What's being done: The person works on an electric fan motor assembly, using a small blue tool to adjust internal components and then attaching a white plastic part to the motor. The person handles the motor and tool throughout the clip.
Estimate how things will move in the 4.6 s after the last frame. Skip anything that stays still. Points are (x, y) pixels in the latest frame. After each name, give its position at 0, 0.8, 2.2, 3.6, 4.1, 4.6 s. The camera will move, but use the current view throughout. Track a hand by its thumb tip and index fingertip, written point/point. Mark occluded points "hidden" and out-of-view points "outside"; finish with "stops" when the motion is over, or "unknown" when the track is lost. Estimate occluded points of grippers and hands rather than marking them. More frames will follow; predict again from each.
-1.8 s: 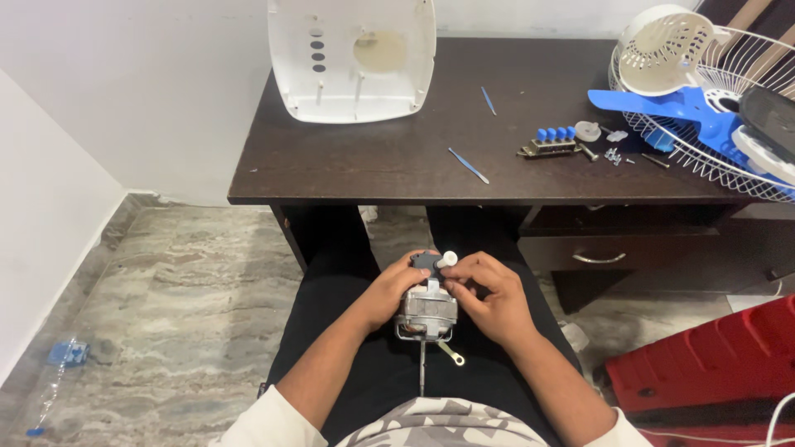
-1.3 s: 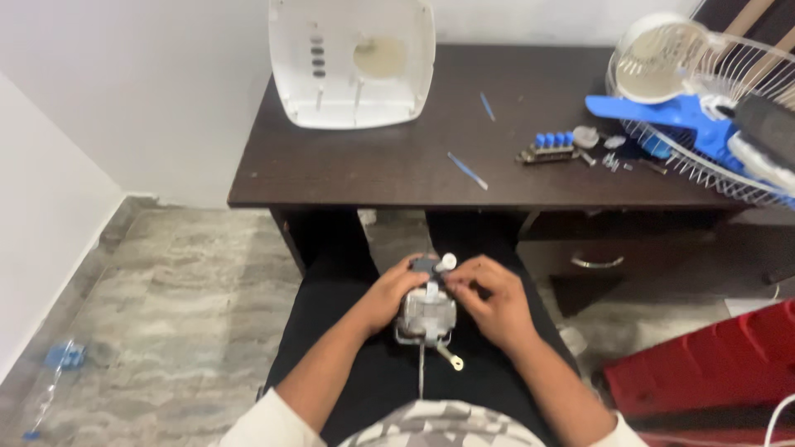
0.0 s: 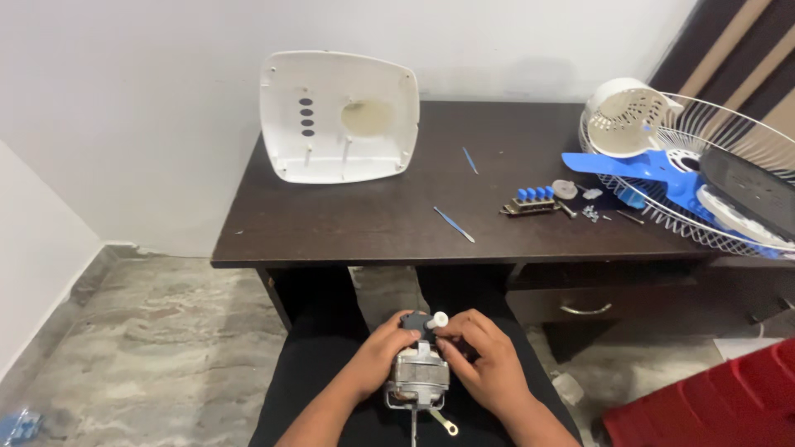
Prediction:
small silver screw: (606, 217) (606, 217) (606, 217) hidden hidden (454, 330)
right hand: (440, 346)/(442, 335) (440, 348)/(448, 339) (623, 229)/(635, 223) (592, 219)/(599, 210) (657, 200)/(655, 200) (459, 336)/(458, 327)

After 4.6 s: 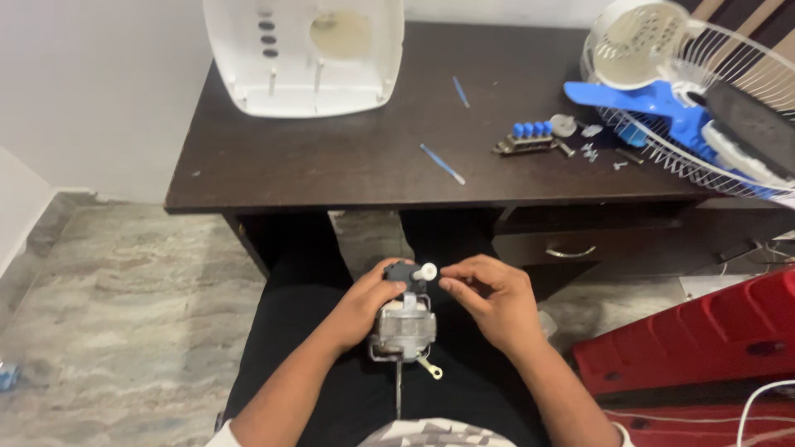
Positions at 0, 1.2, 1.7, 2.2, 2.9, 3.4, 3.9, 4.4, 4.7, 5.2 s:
small silver screw: (441, 277) (429, 286) (425, 285) (426, 287) (425, 285) hidden hidden hidden hidden hidden
right hand: (445, 282)/(445, 273) (433, 290)/(431, 285) (430, 291)/(428, 282) (429, 294)/(433, 282) (427, 292)/(435, 288) (428, 290)/(432, 284) (427, 290)/(432, 285) (428, 289)/(441, 284) (431, 294)/(444, 288) (433, 300)/(441, 289)

